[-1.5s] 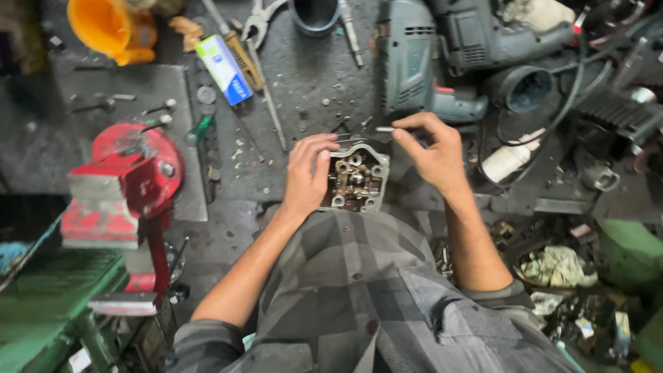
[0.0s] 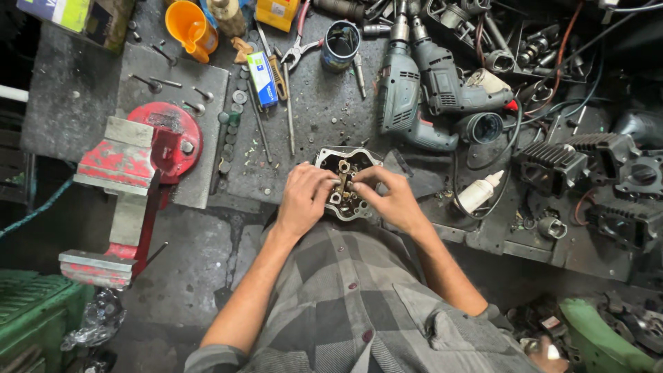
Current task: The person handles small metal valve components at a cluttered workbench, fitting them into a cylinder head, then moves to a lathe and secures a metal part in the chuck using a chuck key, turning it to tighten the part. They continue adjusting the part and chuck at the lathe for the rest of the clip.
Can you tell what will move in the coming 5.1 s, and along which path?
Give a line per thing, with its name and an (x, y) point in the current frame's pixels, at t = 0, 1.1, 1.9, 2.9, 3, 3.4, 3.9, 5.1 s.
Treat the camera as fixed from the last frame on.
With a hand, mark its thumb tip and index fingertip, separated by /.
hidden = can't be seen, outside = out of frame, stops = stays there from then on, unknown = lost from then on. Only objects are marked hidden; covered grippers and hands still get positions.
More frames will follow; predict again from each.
metal cylinder head: (347, 184) (313, 203) (224, 245) (325, 198) (330, 194) (331, 173) (349, 173) (349, 173)
shiny metal valve guide: (349, 180) (239, 194) (144, 250) (253, 157) (256, 155) (281, 158) (313, 162) (385, 150)
dark metal valve guide: hidden hidden (345, 186) (380, 176) (395, 174) (400, 179) (387, 170) (380, 159)
left hand: (328, 183)/(330, 179) (264, 193)/(251, 195) (170, 233)/(159, 251) (245, 157)/(263, 172) (250, 158)/(268, 171) (270, 152)/(286, 161) (310, 166)/(313, 147) (379, 159)/(382, 142)
right hand: (357, 187)/(358, 180) (335, 218)/(335, 189) (341, 192)/(348, 179) (380, 181)/(381, 173) (399, 180)/(398, 171) (402, 185)/(406, 178) (389, 175)/(388, 162) (384, 163)/(389, 158)

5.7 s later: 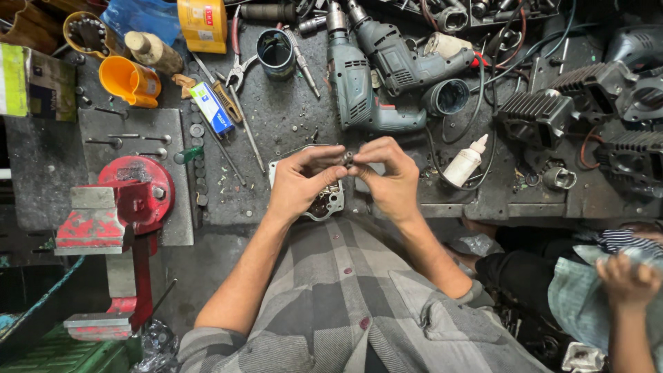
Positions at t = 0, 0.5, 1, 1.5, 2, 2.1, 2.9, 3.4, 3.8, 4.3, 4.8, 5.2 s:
shiny metal valve guide: (347, 159) (342, 191) (349, 199) (345, 196) (354, 196) (360, 192) (254, 207) (195, 215) (221, 222) (238, 278) outside outside
dark metal valve guide: (349, 166) (349, 188) (356, 194) (351, 191) (359, 194) hidden hidden hidden hidden hidden hidden hidden
left hand: (340, 171)/(340, 152) (339, 187)/(345, 176) (347, 202)/(350, 188) (344, 196)/(345, 182) (350, 202)/(352, 184) (355, 204)/(355, 184) (330, 219)/(333, 212) (192, 222)/(205, 215) (216, 230)/(228, 226) (233, 287)/(245, 279) outside outside
right hand: (350, 169)/(359, 160) (356, 188)/(392, 184) (366, 196)/(407, 188) (362, 193)/(398, 185) (367, 195)/(393, 176) (369, 197)/(389, 166) (364, 213)/(362, 207) (419, 228)/(424, 221) (386, 304)/(391, 298) (382, 353)/(388, 348) outside outside

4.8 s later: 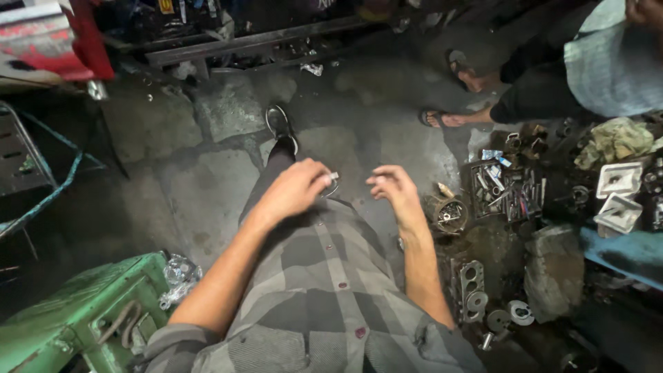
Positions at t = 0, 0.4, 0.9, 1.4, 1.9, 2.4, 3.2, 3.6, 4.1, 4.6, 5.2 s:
shiny metal valve guide: (334, 177) (340, 206) (350, 199) (343, 190) (308, 150) (289, 116) (312, 109) (324, 137) (337, 166) (338, 170) hidden
left hand: (329, 180)/(329, 176) (344, 209)/(334, 201) (347, 207)/(347, 197) (342, 195)/(343, 185) (299, 145)/(299, 140) (276, 107)/(279, 105) (296, 100)/(300, 95) (312, 136)/(313, 127) (336, 176)/(331, 166) (332, 178)/(329, 172) (291, 166)/(293, 160)
right hand: (379, 180)/(376, 171) (348, 206)/(348, 197) (356, 198)/(355, 194) (348, 193)/(348, 178) (317, 159)/(319, 137) (299, 125)/(302, 113) (324, 120)/(326, 108) (338, 143)/(337, 129) (342, 160)/(339, 158) (344, 159)/(339, 155) (334, 154)/(330, 149)

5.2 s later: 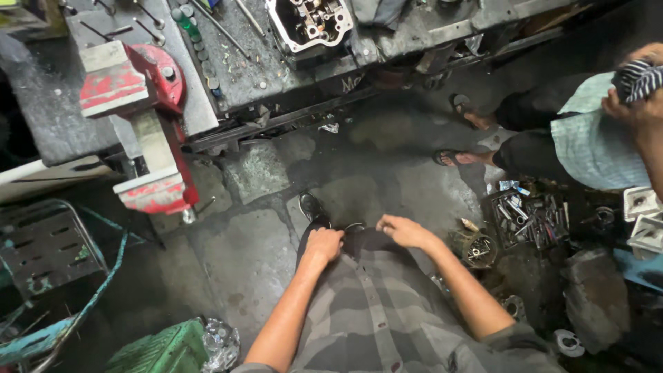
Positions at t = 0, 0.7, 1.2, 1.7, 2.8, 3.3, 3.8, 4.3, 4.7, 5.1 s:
left hand: (341, 244)/(341, 237) (352, 247)/(350, 247) (334, 179)/(331, 176) (322, 172)/(320, 167) (322, 150)/(321, 142) (311, 174)/(313, 175) (299, 171)/(300, 171) stops
right hand: (382, 231)/(376, 226) (368, 212)/(362, 210) (345, 181)/(342, 180) (330, 156)/(329, 156) (319, 145)/(318, 142) (331, 166)/(330, 164) (326, 126)/(319, 118) (329, 124)/(325, 114) stops

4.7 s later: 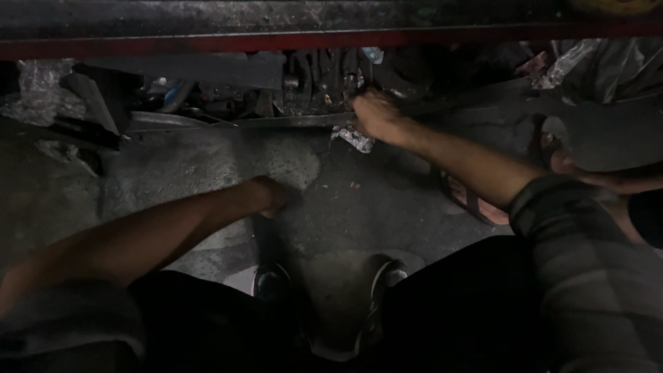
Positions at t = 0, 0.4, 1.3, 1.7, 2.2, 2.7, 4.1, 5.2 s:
left hand: (273, 212)/(276, 209) (273, 211)/(276, 208) (276, 205)/(277, 199) (274, 206)/(273, 201) (268, 206)/(267, 199) (276, 203)/(279, 198) stops
right hand: (356, 124)/(354, 111) (356, 128)/(348, 106) (360, 128)/(345, 99) (358, 127)/(354, 108) (368, 105)/(354, 91) (385, 89)/(380, 79) (377, 82)/(368, 71) (383, 106)/(370, 107)

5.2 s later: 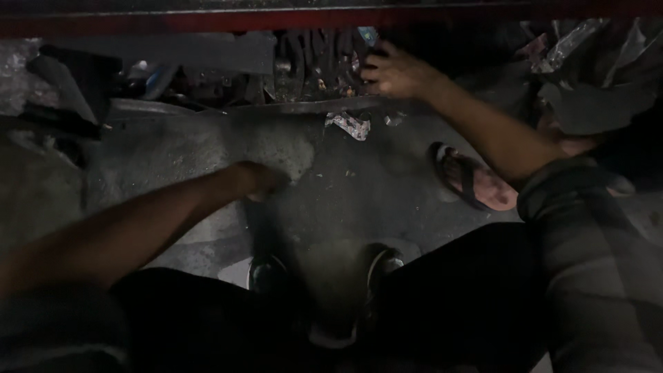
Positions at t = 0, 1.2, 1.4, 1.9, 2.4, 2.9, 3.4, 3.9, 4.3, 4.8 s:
crumpled foil wrapper: (348, 124) (348, 124) (348, 124) (348, 124) (347, 123) (353, 259) (433, 168) (332, 220) (353, 256) (353, 256)
right hand: (379, 90)/(366, 91) (380, 92)/(360, 78) (376, 94)/(357, 76) (371, 116)/(357, 103) (385, 153)/(365, 135) (363, 236)/(357, 242) (413, 158)/(407, 150) (376, 168)/(364, 162) (381, 167)/(372, 165) (360, 139)/(356, 130)

